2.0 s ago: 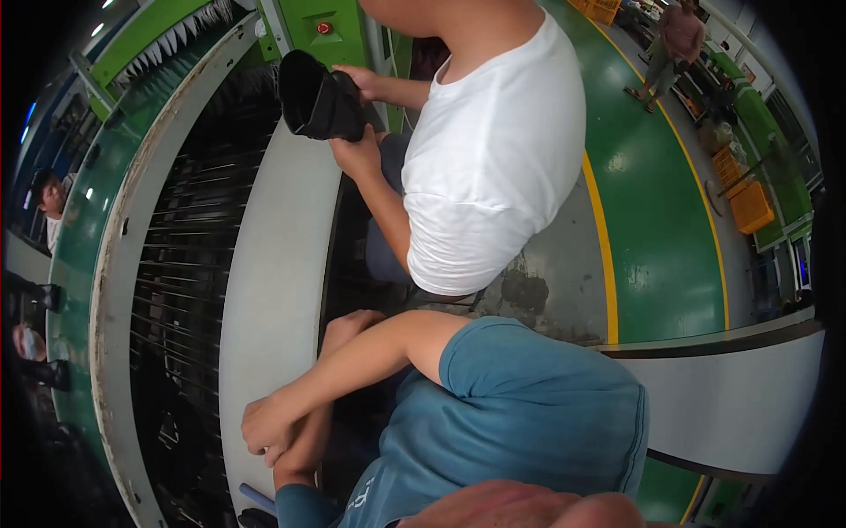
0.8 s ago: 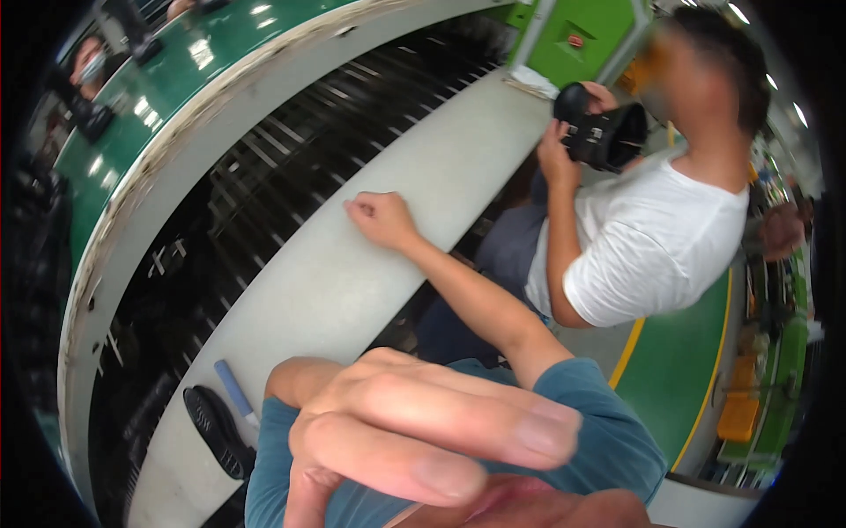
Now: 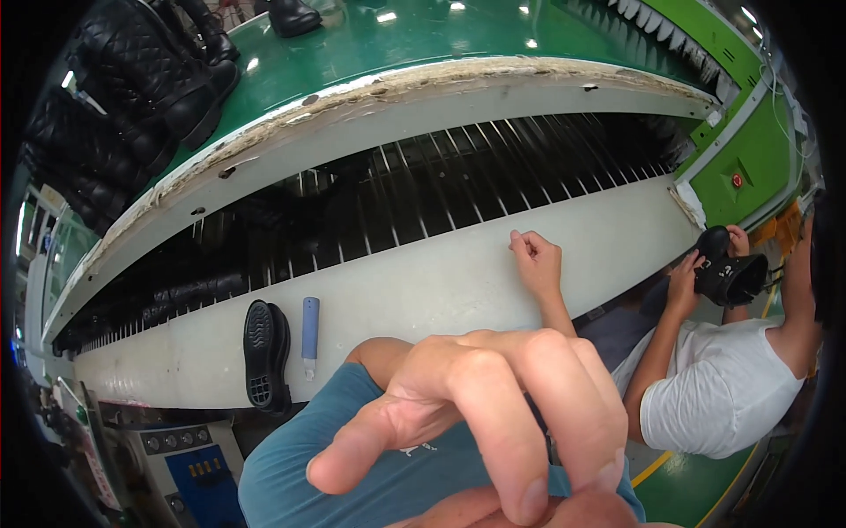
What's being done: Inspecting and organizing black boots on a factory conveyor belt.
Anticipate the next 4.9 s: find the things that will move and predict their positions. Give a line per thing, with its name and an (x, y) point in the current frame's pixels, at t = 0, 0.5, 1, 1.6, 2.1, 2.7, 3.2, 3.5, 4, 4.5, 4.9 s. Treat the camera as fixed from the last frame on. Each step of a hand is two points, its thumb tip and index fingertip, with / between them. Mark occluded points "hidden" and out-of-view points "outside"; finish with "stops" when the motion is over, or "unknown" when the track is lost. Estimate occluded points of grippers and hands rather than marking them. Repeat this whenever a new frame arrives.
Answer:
left hand: (295, 476)/outside (329, 504)/outside outside outside outside (295, 510)/outside outside outside outside outside outside
right hand: (514, 234)/(515, 247) (514, 233)/(514, 248) (516, 232)/(517, 247) (520, 232)/(519, 247) (520, 232)/(520, 246) (522, 231)/(522, 245) (526, 231)/(526, 245) (525, 230)/(525, 245) (525, 231)/(526, 244) (530, 232)/(530, 246) (534, 230)/(533, 246)

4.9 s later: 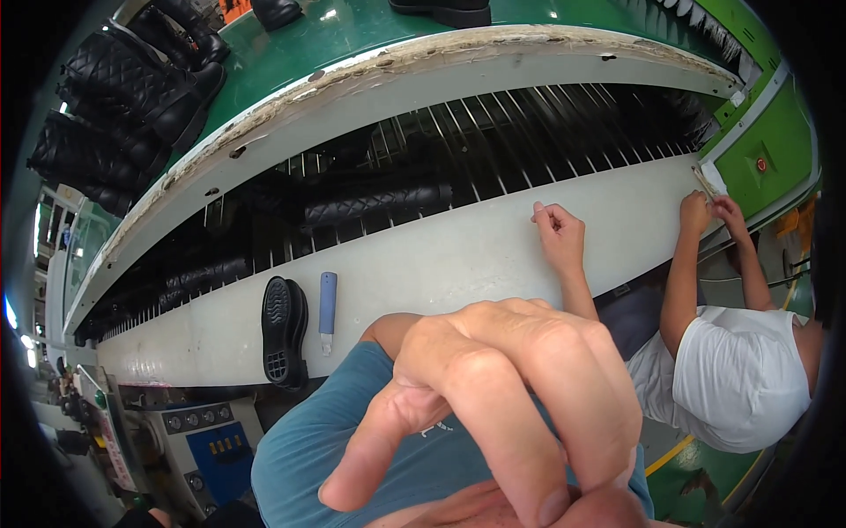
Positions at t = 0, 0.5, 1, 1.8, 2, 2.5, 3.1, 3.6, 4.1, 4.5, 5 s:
left hand: (346, 517)/outside (355, 480)/(563, 484) (472, 491)/(600, 475) (426, 482)/(519, 504) (430, 482)/(520, 500) (459, 501)/(566, 513) (471, 485)/(558, 495) (468, 490)/(555, 498) (480, 506)/(577, 502) outside/(603, 524) outside
right hand: (537, 205)/(537, 221) (531, 204)/(533, 221) (543, 204)/(542, 220) (548, 203)/(546, 219) (549, 204)/(548, 220) (552, 203)/(549, 218) (554, 202)/(552, 217) (557, 202)/(554, 217) (558, 201)/(555, 217) (558, 204)/(556, 218) (576, 197)/(570, 213)

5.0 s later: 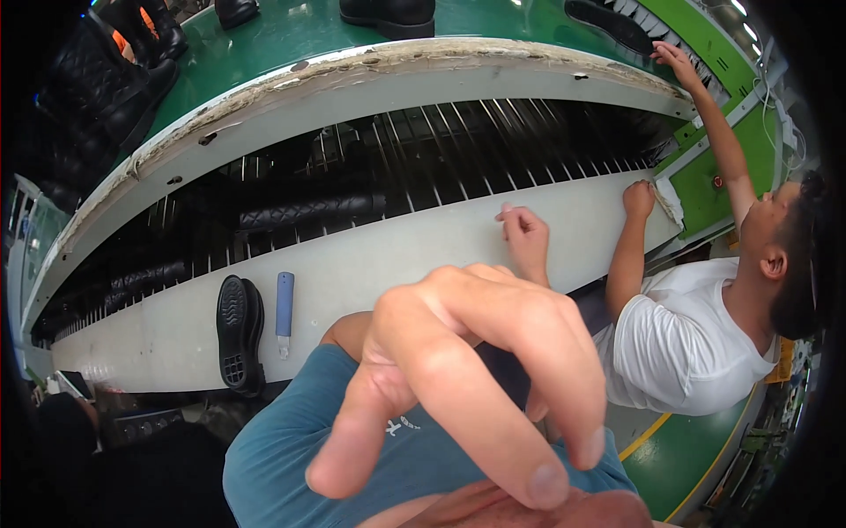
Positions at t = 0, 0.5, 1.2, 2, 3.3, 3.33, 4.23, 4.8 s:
black rubber boot sole: (611, 25) (607, 31) (564, 127) (442, 257) (450, 298) stops
black buckled leather boot: hidden hidden hidden hidden (555, 260) (551, 265) (554, 289) (556, 290)
left hand: (335, 462)/(526, 488) (318, 469)/(510, 420) (492, 195)/(515, 139) (421, 209)/(429, 224) (504, 250)/(488, 188) (523, 276)/(519, 195) (579, 334)/(586, 243) (590, 317)/(583, 204)
right hand: (506, 204)/(500, 220) (631, 41)/(658, 41) (520, 153)/(531, 124) (596, 143)/(593, 120) (605, 208)/(597, 221) (604, 212)/(596, 228) (630, 286)/(647, 232) (639, 267)/(680, 232)

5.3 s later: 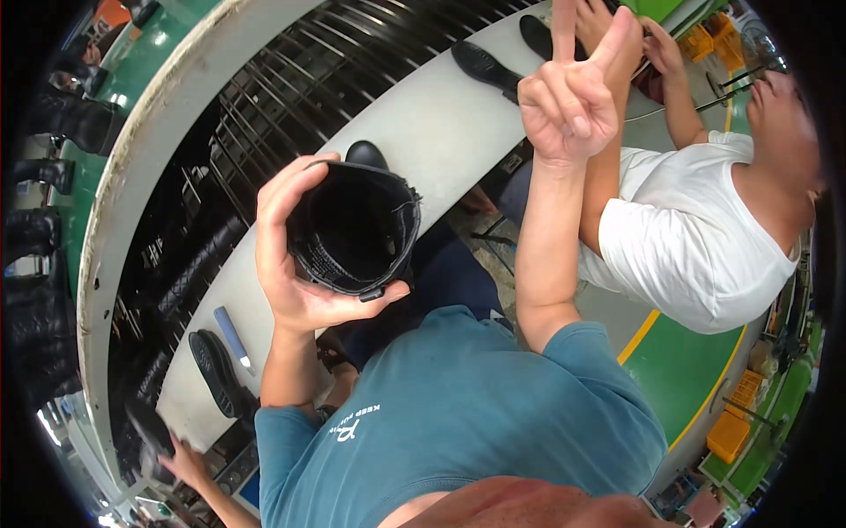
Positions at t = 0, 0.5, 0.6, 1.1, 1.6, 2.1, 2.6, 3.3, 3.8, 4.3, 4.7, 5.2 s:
black rubber boot sole: (319, 277) (319, 277) (319, 277) (319, 277) (319, 277) (319, 277) (319, 277) (319, 277) (319, 277) (319, 277) (314, 245) (299, 254)
black buckled leather boot: (352, 224) (347, 223) (354, 227) (354, 227) (359, 243) (354, 229) (399, 256) (421, 298) (419, 303) (442, 296) (468, 281) (434, 292)
left hand: (412, 282)/(319, 164) (270, 250)/(309, 160) (262, 230)/(307, 154) (347, 179)/(351, 149) (358, 197)/(353, 176) (333, 184)/(329, 172) (463, 332)/(475, 310) (376, 228)/(298, 192) (365, 230)/(325, 201) (387, 231)/(348, 193) (299, 224)/(265, 212) (280, 222)/(263, 194)
right hand: (594, 78)/(623, 6) (623, 121)/(681, 50) (621, 96)/(645, 16) (623, 138)/(620, 109) (358, 199)/(389, 192) (385, 178)/(395, 204) (392, 217)/(382, 193) (397, 239)/(366, 223) (400, 249)/(371, 233) (453, 247)/(410, 280) (466, 225)/(406, 273) (419, 231)/(362, 234)

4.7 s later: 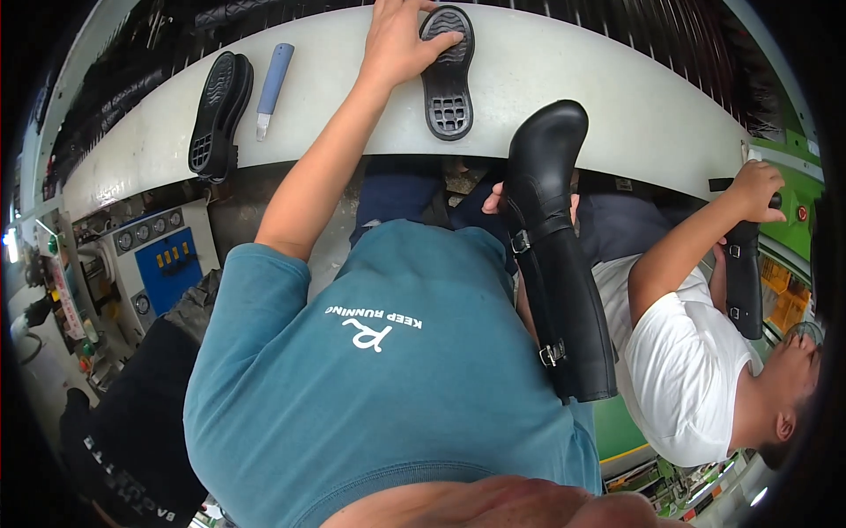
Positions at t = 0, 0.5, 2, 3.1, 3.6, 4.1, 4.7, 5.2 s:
black rubber boot sole: (447, 74) (482, 68) (503, 25) (478, 43) (484, 50) (491, 59) (457, 74) (460, 92)
black buckled leather boot: (550, 240) (538, 227) (519, 221) (508, 242) (510, 249) (508, 258) (480, 265) (480, 245)
left hand: (453, 44)/(428, 4) (493, 23)/outside (537, 88)/(530, 20) (530, 108)/(523, 41) (521, 111)/(527, 40) (515, 120)/(519, 48) (463, 134)/(456, 56) (437, 126)/(420, 60)
right hand: (594, 199)/(503, 179) (586, 171)/(520, 113) (560, 161)/(492, 112) (551, 181)/(480, 135) (552, 176)/(477, 134) (558, 200)/(486, 140) (508, 212)/(455, 144) (521, 202)/(526, 158)

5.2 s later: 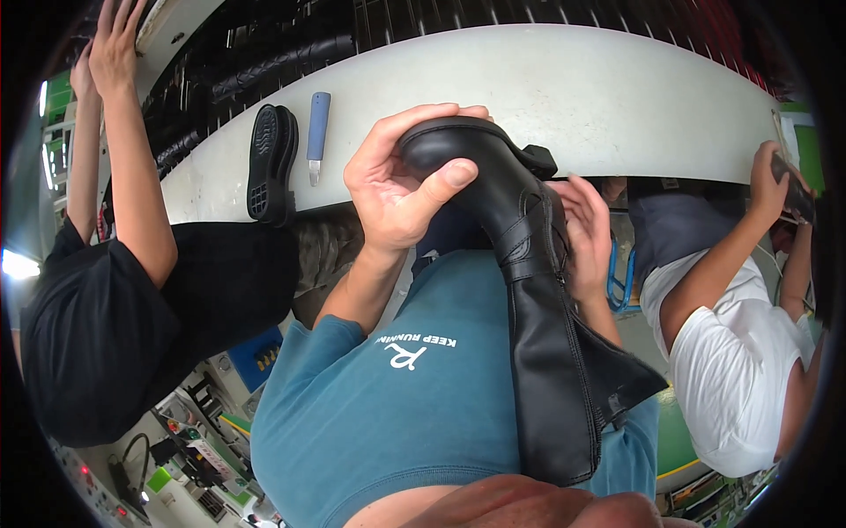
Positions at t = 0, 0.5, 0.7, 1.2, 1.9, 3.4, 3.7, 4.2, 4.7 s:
black rubber boot sole: (492, 129) (518, 145) (515, 147) (516, 129) (461, 203) (482, 175) (499, 173) (603, 140) (560, 65)
black buckled leather boot: (535, 267) (561, 264) (561, 262) (594, 200) (474, 115) (483, 106) (495, 103) (484, 81) (445, 55)
left hand: (478, 166)/(450, 105) (488, 212)/(492, 127) (493, 211)/(491, 133) (460, 204)/(449, 115) (486, 244)/(473, 150) (480, 191)/(469, 158) (486, 188)/(471, 154) (525, 154)/(485, 98) (500, 95)/(479, 23)
right hand: (570, 218)/(570, 173) (576, 206)/(576, 172) (576, 205)/(575, 167) (573, 172)/(569, 120) (490, 223)/(498, 172) (501, 173)/(498, 137) (526, 108)/(547, 100) (542, 138)/(575, 65) (601, 30)/(536, 21)

